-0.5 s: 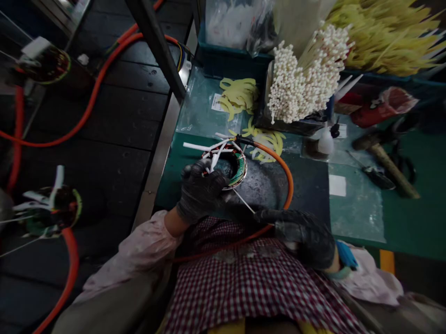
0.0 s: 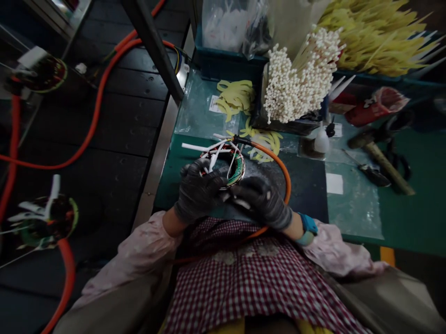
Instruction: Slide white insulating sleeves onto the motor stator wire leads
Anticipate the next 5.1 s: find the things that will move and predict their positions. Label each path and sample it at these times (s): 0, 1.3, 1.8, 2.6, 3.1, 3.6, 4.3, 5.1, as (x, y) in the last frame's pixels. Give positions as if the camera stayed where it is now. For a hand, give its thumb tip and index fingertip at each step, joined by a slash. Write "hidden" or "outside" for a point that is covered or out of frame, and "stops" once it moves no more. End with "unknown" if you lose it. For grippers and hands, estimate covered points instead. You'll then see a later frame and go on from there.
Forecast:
motor stator with white leads and orange cable: (225, 166) (223, 165) (222, 167) (223, 163) (233, 190) (246, 185) (259, 171) (247, 168)
small white squeeze bottle: (321, 142) (321, 142) (321, 142) (264, 188) (251, 212) (269, 205) (281, 180) (308, 160)
left hand: (226, 191)/(225, 179) (224, 188)/(226, 183) (222, 186)/(225, 186) (220, 158)/(216, 141) (222, 204)/(232, 191) (240, 192)/(252, 177) (271, 150)/(274, 143) (250, 177)/(244, 145)
right hand: (236, 199)/(230, 187) (228, 200)/(225, 201) (260, 123)/(246, 120) (262, 193)/(260, 181) (242, 214)/(240, 199) (256, 205)/(252, 191) (270, 179)/(272, 171) unknown

